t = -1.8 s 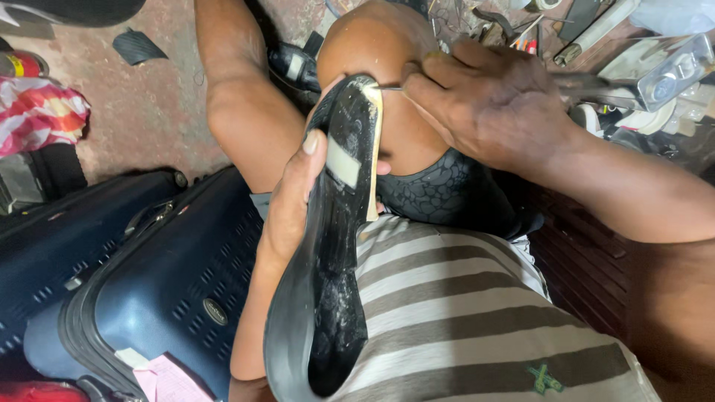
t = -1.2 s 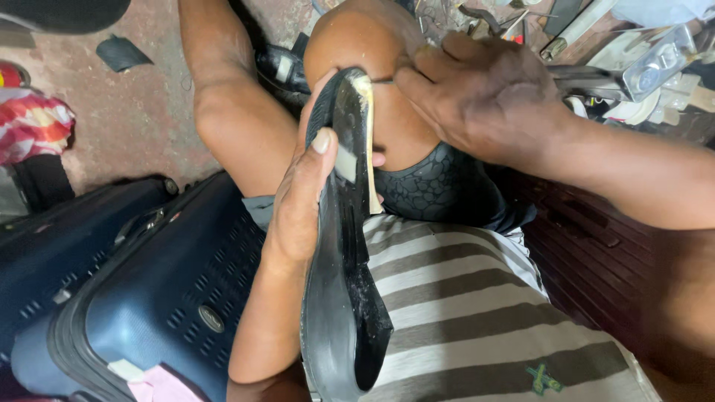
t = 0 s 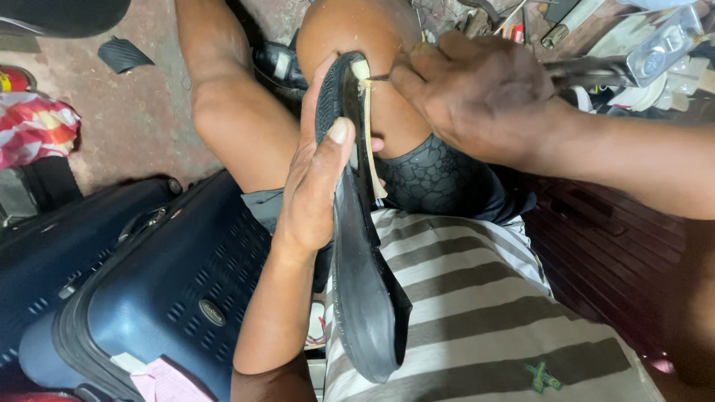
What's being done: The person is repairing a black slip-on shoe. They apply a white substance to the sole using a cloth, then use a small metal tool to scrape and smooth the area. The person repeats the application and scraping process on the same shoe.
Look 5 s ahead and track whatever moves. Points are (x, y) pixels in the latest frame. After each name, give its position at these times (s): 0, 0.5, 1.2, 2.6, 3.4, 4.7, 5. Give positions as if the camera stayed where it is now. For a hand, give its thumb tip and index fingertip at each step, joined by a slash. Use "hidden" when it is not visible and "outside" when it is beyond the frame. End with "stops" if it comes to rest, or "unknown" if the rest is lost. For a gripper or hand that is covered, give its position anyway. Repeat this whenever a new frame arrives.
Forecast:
black shoe with cream wedge edge: (354, 219) (357, 218) (360, 215) (360, 213) (363, 206) (383, 197) (384, 197)
left hand: (338, 126)/(333, 64) (339, 124)/(331, 57) (340, 124)/(328, 58) (340, 118)/(333, 59) (346, 127)/(329, 55) (378, 149)/(331, 72) (377, 154)/(330, 73)
right hand: (424, 89)/(396, 62) (415, 92)/(396, 64) (425, 99)/(408, 72) (429, 91)/(423, 71) (408, 97)/(412, 81) (421, 95)/(416, 75) (429, 101)/(411, 66)

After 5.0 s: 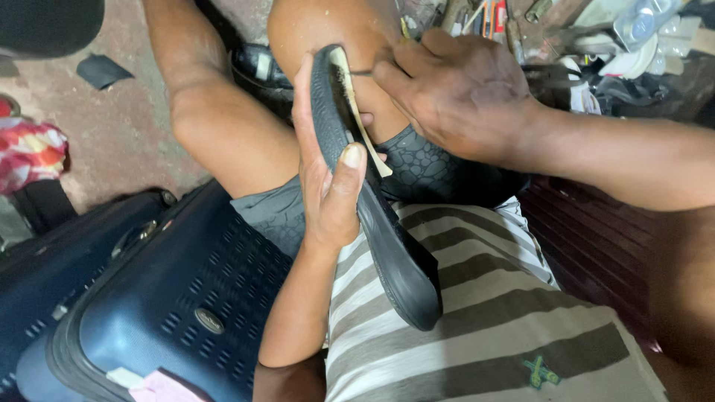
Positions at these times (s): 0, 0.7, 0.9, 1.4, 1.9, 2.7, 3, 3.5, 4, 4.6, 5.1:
black shoe with cream wedge edge: (369, 194) (375, 192) (371, 190) (355, 140) (356, 133) (355, 127) (358, 127) stops
small metal scraping blade: (365, 73) (375, 76) (366, 70) (363, 22) (354, 4) (371, 38) (374, 38) (370, 22) (384, 53) (377, 69) (377, 60)
left hand: (355, 151)/(305, 70) (363, 150)/(311, 68) (357, 152)/(305, 67) (308, 116)/outside (329, 108)/outside (329, 112)/(285, 6) (337, 100)/outside (312, 110)/outside (305, 108)/outside (342, 112)/(297, 0) (349, 110)/outside
right hand: (411, 91)/(388, 56) (406, 95)/(398, 66) (400, 95)/(393, 69) (388, 48)/(409, 31) (383, 45)/(403, 27) (384, 51)/(405, 33) (390, 58)/(411, 35) (385, 55)/(412, 33) (388, 63)/(408, 50) (395, 76)/(410, 60) (404, 76)/(417, 63)

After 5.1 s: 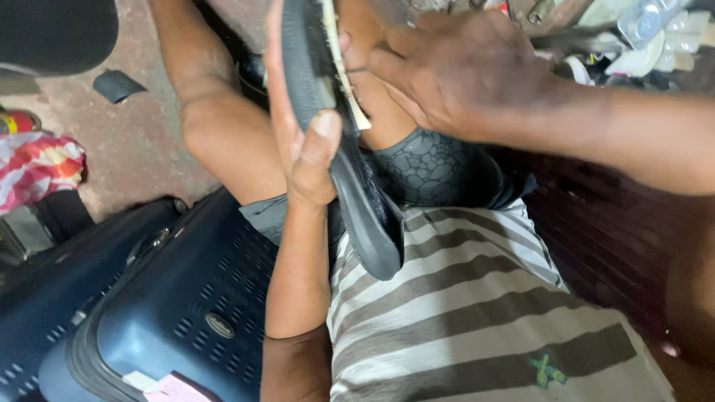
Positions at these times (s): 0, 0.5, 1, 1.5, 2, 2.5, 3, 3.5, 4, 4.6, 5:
black shoe with cream wedge edge: (347, 136) (351, 133) (349, 132) (347, 132) (350, 129) (351, 127) (346, 128) (348, 129) (344, 125) (343, 120) (326, 95)
small metal scraping blade: (360, 70) (365, 76) (358, 67) (360, 69) (364, 54) (370, 84) (366, 99) (366, 93) (369, 105) (369, 99) (351, 41)
left hand: (328, 123)/(280, 17) (332, 119)/(286, 14) (333, 122)/(282, 18) (335, 124)/(286, 18) (333, 124)/(287, 15) (334, 122)/(287, 16) (333, 124)/(280, 19) (334, 123)/(284, 17) (334, 125)/(280, 17) (331, 122)/(274, 17) (311, 78)/outside
right hand: (388, 84)/(399, 71) (387, 85)/(397, 63) (401, 91)/(390, 66) (396, 85)/(403, 70) (388, 81)/(391, 51) (392, 92)/(388, 69) (394, 111)/(376, 81) (405, 95)/(409, 67) (394, 104)/(403, 76) (397, 108)/(389, 81) (377, 43)/(405, 16)

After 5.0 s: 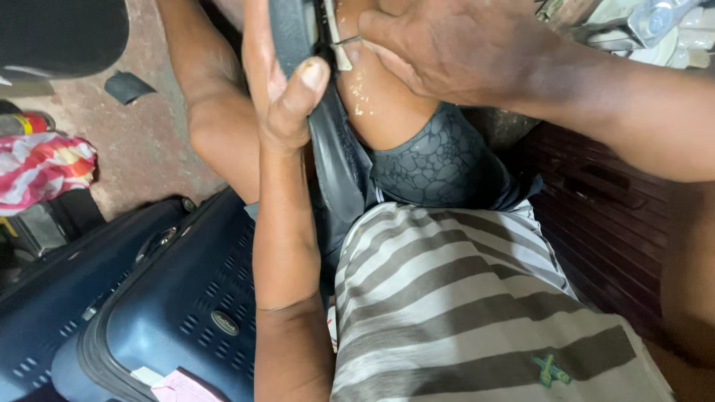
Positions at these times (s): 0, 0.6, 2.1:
right hand: (379, 42)/(406, 14) (391, 59)/(392, 19) (382, 57)/(364, 15)

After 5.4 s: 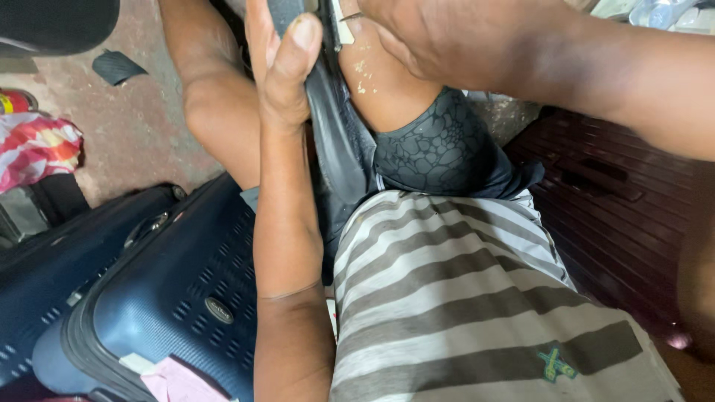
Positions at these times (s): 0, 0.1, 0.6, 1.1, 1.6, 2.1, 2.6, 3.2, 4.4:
black shoe with cream wedge edge: (326, 73) (319, 62) (224, 101) (295, 86) (320, 77) (318, 70) (319, 63) (263, 69) (250, 169)
small metal scraping blade: hidden hidden (390, 11) (380, 17) (360, 24) (357, 23) hidden hidden hidden
left hand: (299, 21)/outside (271, 16)/outside (169, 47)/(209, 14) (246, 53)/outside (330, 34)/outside (309, 23)/outside (289, 15)/outside (205, 53)/outside (197, 113)/(267, 63)

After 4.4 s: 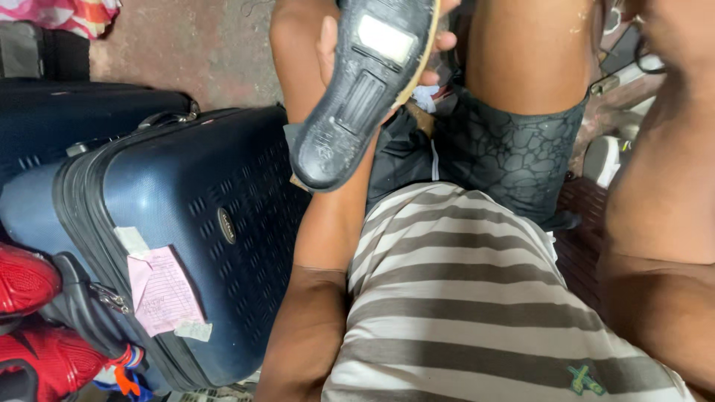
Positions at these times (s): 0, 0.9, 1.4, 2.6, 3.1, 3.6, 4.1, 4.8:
black shoe with cream wedge edge: (369, 78) (377, 55) (412, 19) (382, 78) (407, 91) (405, 61) stops
left hand: (321, 15)/outside (345, 14)/outside outside (377, 83)/(372, 80) (401, 74)/(393, 72) (419, 39)/(407, 32) (466, 29)/(462, 27) (454, 16)/(453, 18)
right hand: (535, 49)/(517, 57) outside/(633, 4) (543, 85)/(533, 87) (488, 106)/(484, 113) (464, 128)/(466, 134) (494, 102)/(498, 100) (485, 65)/(492, 67) (469, 6)/(464, 2)

